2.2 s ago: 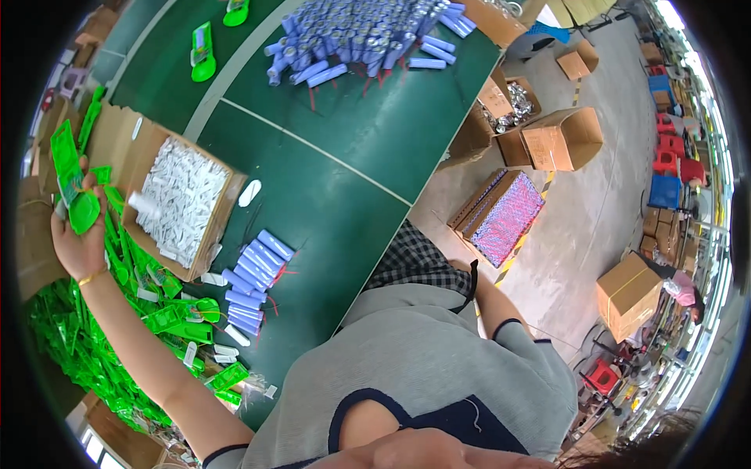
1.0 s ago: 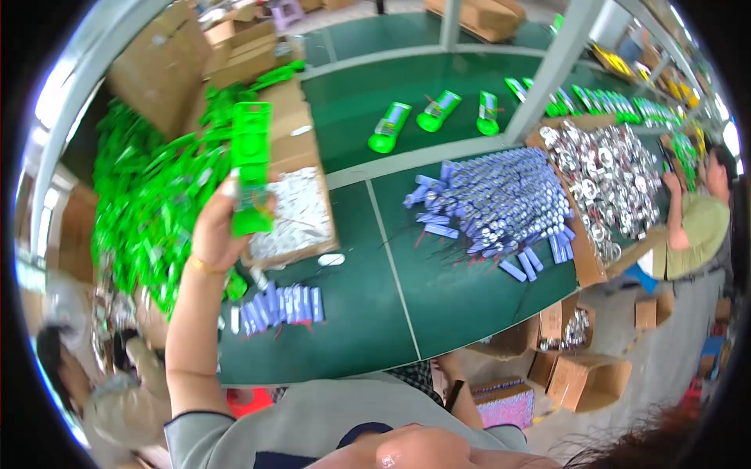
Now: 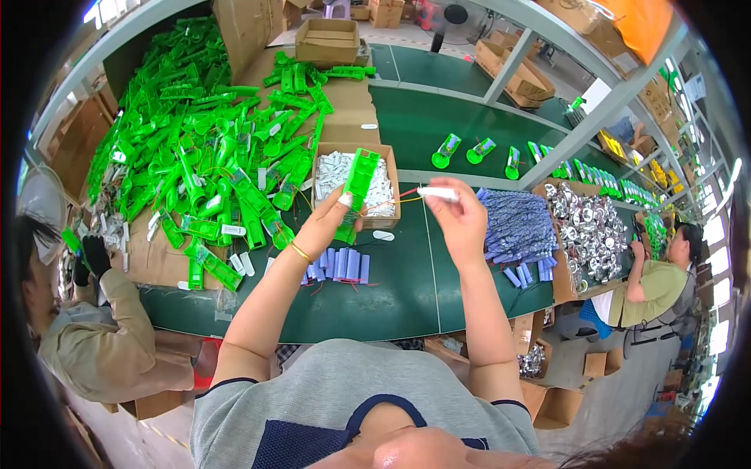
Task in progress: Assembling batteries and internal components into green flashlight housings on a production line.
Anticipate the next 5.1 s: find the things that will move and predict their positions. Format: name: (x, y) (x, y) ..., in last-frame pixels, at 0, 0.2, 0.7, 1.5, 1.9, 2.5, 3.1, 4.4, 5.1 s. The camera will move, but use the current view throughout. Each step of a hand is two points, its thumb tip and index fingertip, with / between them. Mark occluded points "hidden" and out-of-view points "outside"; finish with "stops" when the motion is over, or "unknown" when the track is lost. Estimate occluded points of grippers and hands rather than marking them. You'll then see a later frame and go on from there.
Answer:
green flashlight housing: (357, 191) (360, 192) (366, 197) (366, 199) (363, 212) (330, 218) (347, 225) (328, 213) (326, 190)
purple battery with wires: (365, 270) (365, 270) (365, 270) (365, 270) (365, 270) (364, 267) (366, 218) (329, 202) (327, 178)
left hand: (349, 197)/(361, 195) (355, 200)/(364, 189) (357, 212)/(363, 200) (362, 224)/(353, 192) (363, 229)/(359, 207) (337, 230)/(336, 209) (350, 246)/(350, 215) (329, 210)/(335, 207) (335, 186)/(334, 177)
right hand: (431, 195)/(433, 184) (396, 181)/(397, 163) (387, 155)/(397, 153) (373, 200)/(388, 178) (373, 229)/(379, 209) (365, 272)/(375, 268) (365, 224)/(370, 201) (348, 187)/(352, 170) (357, 191)/(360, 185)

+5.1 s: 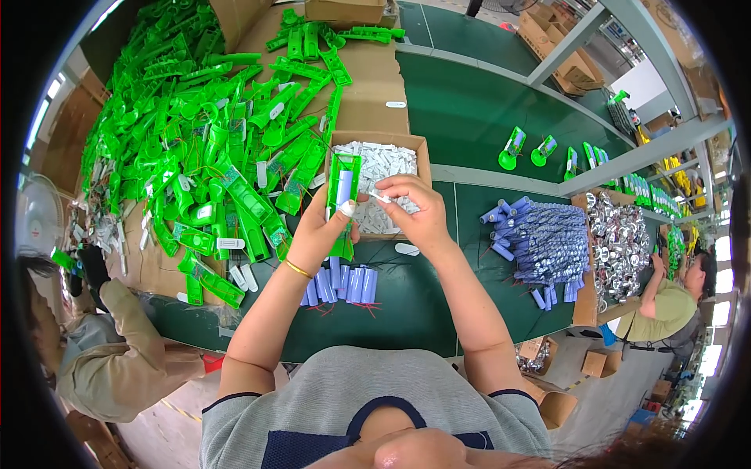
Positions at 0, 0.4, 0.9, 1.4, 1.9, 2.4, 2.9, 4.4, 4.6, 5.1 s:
green flashlight housing: (343, 203) (361, 201) (373, 192) (385, 145) (406, 119) (410, 116) (410, 109) (473, 136) (489, 138) (489, 138)
green flashlight housing: (332, 111) (332, 111) (332, 111) (332, 111) (332, 111) (332, 111) (332, 111) (335, 102) (336, 106) (357, 82)
purple battery with wires: (344, 189) (365, 190) (382, 185) (398, 127) (417, 108) (421, 107) (416, 109) (481, 128) (494, 130) (494, 130)
small white plastic clip: (379, 196) (404, 181) (401, 154) (402, 107) (428, 89) (428, 90) (422, 89) hidden hidden hidden
left hand: (353, 202)/(353, 183) (373, 207)/(371, 185) (383, 203)/(376, 174) (400, 140)/(403, 137) (413, 119)/(411, 120) (418, 123)/(412, 120) (414, 124)/(403, 114) (341, 117)/(329, 105) (337, 118)/(327, 104) (357, 126)/(342, 78)
right hand: (382, 205)/(386, 198) (404, 190)/(402, 178) (392, 164)/(402, 151) (406, 108)/(400, 110) (431, 90)/(420, 91) (429, 93)/(424, 93) (424, 90)/(428, 86) (495, 113)/(494, 114) (494, 107)/(498, 101) (353, 76)/(360, 69)

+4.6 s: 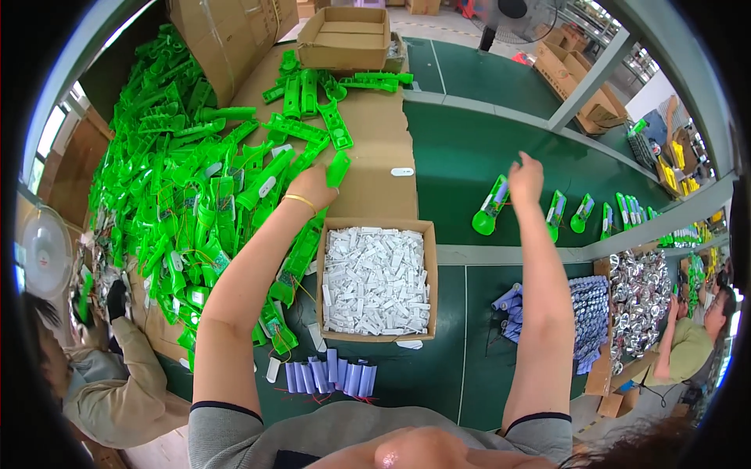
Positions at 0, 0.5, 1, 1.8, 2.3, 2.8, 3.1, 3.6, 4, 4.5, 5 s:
green flashlight housing: (336, 174) (337, 183) (271, 256) (363, 303) (326, 132) (408, 210) (532, 266) (631, 350) (621, 355) (614, 369) (614, 369)
left hand: (338, 187)/(327, 169) (347, 225)/(327, 163) (290, 264)/(311, 234) (357, 304)/(372, 283) (337, 147)/(334, 152) (389, 187)/(400, 176) (421, 250)/(428, 207) (267, 225)/(270, 201) (250, 243)/(254, 216) (290, 197)/(285, 184) (274, 193)/(273, 166)
right hand: (515, 163)/(519, 156) (333, 170)/(346, 155) (339, 321)/(320, 308) (436, 296)/(434, 277) (393, 157)/(392, 145) (421, 189)/(404, 198) (540, 248)/(532, 237) (643, 342)/(636, 343) (630, 352)/(626, 353) (545, 300)/(553, 284) (386, 284)/(393, 252)

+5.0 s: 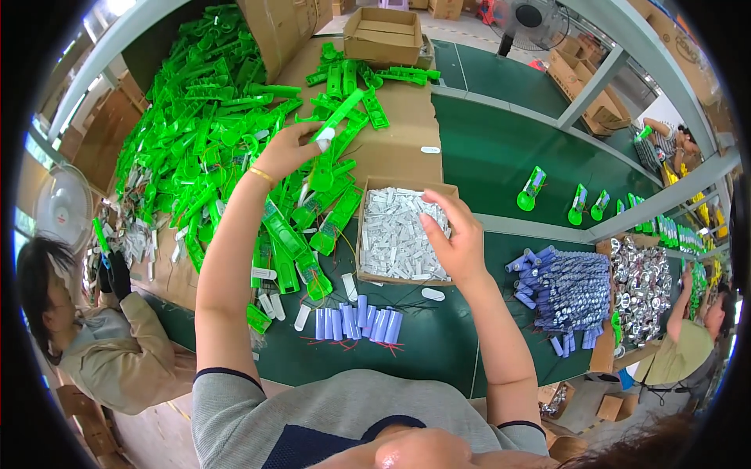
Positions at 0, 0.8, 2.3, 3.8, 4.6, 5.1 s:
green flashlight housing: (332, 124) (389, 239) (419, 259) (373, 290) (385, 287) (362, 266)
purple battery with wires: hidden hidden hidden (432, 309) (390, 275) (366, 255)
left hand: (325, 151)/(322, 132) (383, 255)/(394, 245) (408, 291)/(404, 249) (377, 310)/(383, 288) (391, 290)/(395, 285) (369, 268)/(372, 262)
right hand: (421, 222)/(427, 195) (471, 253)/(472, 246) (422, 273)/(442, 242) (426, 312)/(425, 299) (415, 277)/(418, 256) (418, 243)/(419, 234)

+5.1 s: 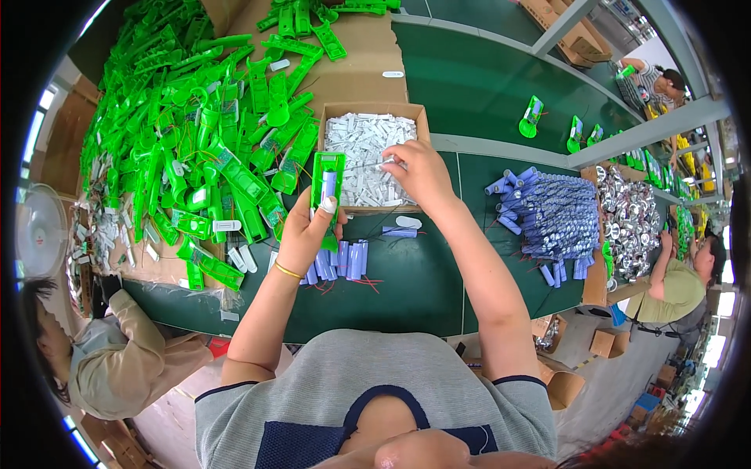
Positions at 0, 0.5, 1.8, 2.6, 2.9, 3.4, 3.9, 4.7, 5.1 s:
green flashlight housing: (326, 198) (346, 188) (493, 109) (520, 129) stops
green flashlight housing: (279, 143) (279, 143) (279, 143) (279, 143) (277, 118) (307, 91) (281, 110) (353, 142) (363, 174)
purple battery with wires: (329, 185) (348, 165) (503, 101) (529, 123) stops
small white plastic clip: (386, 162) (373, 186) hidden hidden hidden hidden hidden hidden hidden
left hand: (333, 199)/(338, 193) (363, 188)/(364, 167) (245, 93)/(236, 83) (229, 76)/(227, 68) (237, 119)/(231, 108) (254, 114)/(230, 89) (276, 118)/(292, 94) (350, 173)/(336, 137) (347, 181)/(348, 142)
right hand: (387, 169)/(387, 159) (384, 198)/(381, 182) (509, 87)/(508, 88) (276, 119)/(286, 94) (265, 137)/(274, 110) (315, 114)/(323, 104) (324, 208)/(307, 202) (383, 135)/(383, 117) (383, 153)/(373, 144)

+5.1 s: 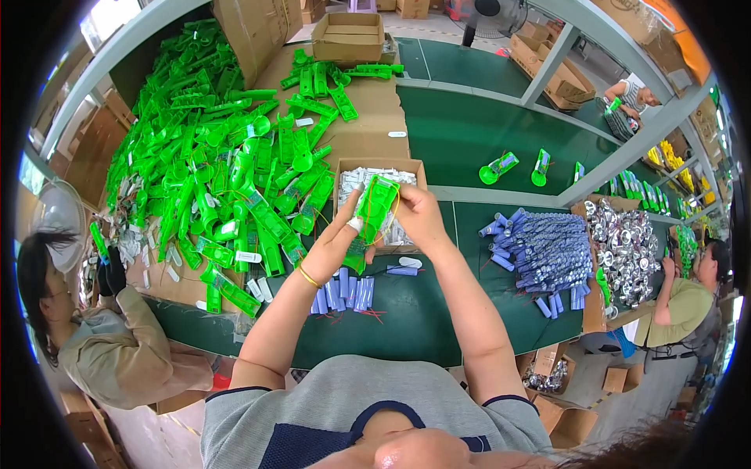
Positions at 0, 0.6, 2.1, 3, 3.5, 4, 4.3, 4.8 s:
green flashlight housing: (371, 218) (368, 211) (363, 239) (331, 238) (328, 230) (368, 209) (376, 198) (398, 192)
purple battery with wires: (402, 271) hidden (417, 280) (330, 226) (329, 215) (364, 196) (379, 197) (402, 170)
small white plastic clip: hidden hidden hidden hidden (368, 203) (386, 218) (397, 180) (408, 147)
left hand: (358, 220)/(359, 190) (364, 247)/(350, 200) (367, 265)/(370, 231) (327, 235)/(335, 230) (328, 225)/(333, 217) (374, 216)/(376, 195) (380, 212)/(380, 197) (404, 182)/(409, 177)
right hand: (387, 199)/(380, 191) (379, 226)/(392, 196) (417, 281)/(411, 252) (372, 208)/(369, 196) (375, 212)/(371, 202) (384, 221)/(383, 213) (398, 188)/(399, 162) (411, 149)/(407, 151)

